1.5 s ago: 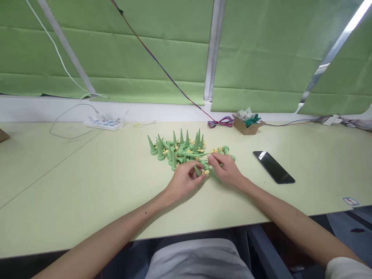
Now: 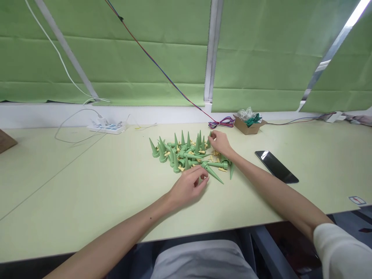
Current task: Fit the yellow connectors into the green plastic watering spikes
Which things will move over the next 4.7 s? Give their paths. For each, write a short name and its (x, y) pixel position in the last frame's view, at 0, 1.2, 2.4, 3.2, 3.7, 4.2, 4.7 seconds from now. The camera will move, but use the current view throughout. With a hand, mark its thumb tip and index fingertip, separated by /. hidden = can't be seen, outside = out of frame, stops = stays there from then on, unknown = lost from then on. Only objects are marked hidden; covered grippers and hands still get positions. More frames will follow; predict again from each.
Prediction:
left hand: (206, 178)/(207, 181) (208, 182)/(208, 187) stops
right hand: (210, 137)/(210, 140) (261, 163)/(274, 159) (260, 164)/(265, 147) (265, 146)/(275, 145) (209, 146)/(210, 144) (197, 163)/(201, 162) (200, 159)/(203, 161)

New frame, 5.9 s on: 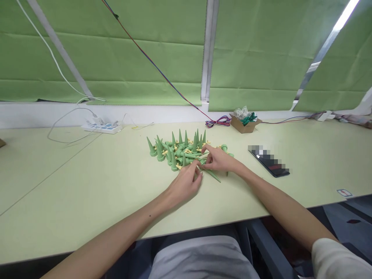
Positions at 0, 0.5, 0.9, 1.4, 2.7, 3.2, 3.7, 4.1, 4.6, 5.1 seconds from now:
small yellow connector: hidden hidden hidden (213, 151) (209, 151) (201, 150) (202, 150) (200, 151) (200, 153) (200, 155)
left hand: (201, 174)/(203, 171) (205, 170)/(203, 167) (205, 166)/(204, 173) (206, 168)/(199, 176) (208, 166)/(202, 179) (205, 162)/(202, 171) (200, 157)/(198, 168) stops
right hand: (203, 167)/(201, 155) (205, 170)/(204, 156) (207, 171)/(203, 159) (215, 149)/(213, 151) (208, 152)/(209, 151) (201, 152)/(199, 151) (205, 148)/(206, 153) (204, 152)/(206, 157) (205, 155)/(207, 161) (204, 155)/(207, 161)

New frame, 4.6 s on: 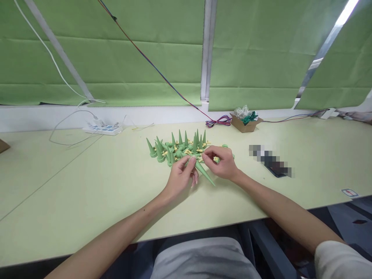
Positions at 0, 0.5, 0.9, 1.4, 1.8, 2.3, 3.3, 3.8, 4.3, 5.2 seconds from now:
green watering spike: (202, 170) (202, 172) (201, 169) (199, 169) (199, 171) (197, 169) (196, 171) (195, 171) (199, 153) (193, 155)
small yellow connector: (200, 154) (200, 156) (199, 157) (199, 158) (198, 158) (198, 158) (197, 161) (198, 161) (208, 155) (201, 158)
left hand: (198, 157)/(197, 167) (198, 159)/(199, 168) (197, 161)/(197, 168) (197, 164)/(196, 167) (197, 163)/(196, 167) (197, 165)/(195, 169) (194, 160)/(193, 166) (195, 162)/(194, 169) (185, 155)/(191, 167) (197, 160)/(190, 172)
right hand: (205, 156)/(207, 162) (204, 156)/(207, 162) (203, 156)/(207, 162) (202, 155)/(206, 163) (201, 156)/(206, 163) (199, 155)/(209, 164) (199, 159)/(207, 166) (200, 157)/(210, 168) (211, 149)/(215, 162) (203, 154)/(208, 163)

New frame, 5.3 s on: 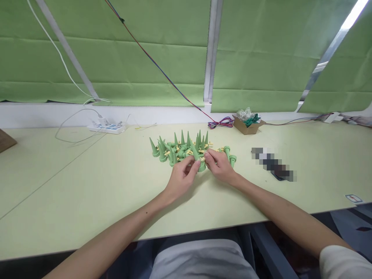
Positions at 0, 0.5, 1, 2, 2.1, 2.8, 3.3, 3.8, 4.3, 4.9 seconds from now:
green watering spike: (196, 155) (197, 157) (203, 161) (195, 160) (196, 159) (200, 163) (197, 157) (197, 158) (199, 158) (204, 167)
left hand: (200, 162)/(192, 172) (201, 162)/(198, 163) (195, 156)/(199, 175) (204, 166)/(197, 166) (203, 164)/(198, 164) (197, 157)/(201, 174) (203, 164)/(197, 171) (200, 163)/(198, 158) (195, 155)/(195, 173) (202, 160)/(196, 173)

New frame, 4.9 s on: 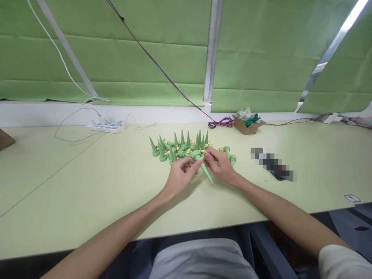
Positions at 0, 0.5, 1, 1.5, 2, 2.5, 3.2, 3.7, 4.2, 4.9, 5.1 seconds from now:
green watering spike: (203, 167) (198, 157) (198, 154) (195, 159) (198, 161) (202, 165) (197, 162) (201, 156) (205, 167) (198, 157) (200, 155)
left hand: (202, 160)/(196, 172) (204, 164)/(195, 165) (191, 152)/(197, 168) (190, 151)/(199, 175) (194, 153)/(201, 175) (199, 159)/(201, 174) (202, 167)/(202, 164) (195, 156)/(198, 174) (204, 162)/(199, 172) (200, 162)/(197, 159) (196, 157)/(196, 167)

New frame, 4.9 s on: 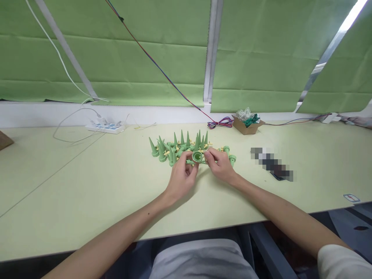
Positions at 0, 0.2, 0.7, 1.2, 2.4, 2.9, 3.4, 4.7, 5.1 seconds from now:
green watering spike: (198, 157) (200, 156) (199, 163) (197, 157) (199, 159) (205, 167) (200, 161) (198, 162) (201, 166)
left hand: (200, 163)/(197, 159) (195, 157)/(195, 168) (196, 157)/(196, 173) (204, 163)/(198, 169) (197, 156)/(202, 174) (205, 162)/(201, 172) (204, 168)/(197, 169) (195, 154)/(201, 174) (200, 160)/(201, 170)

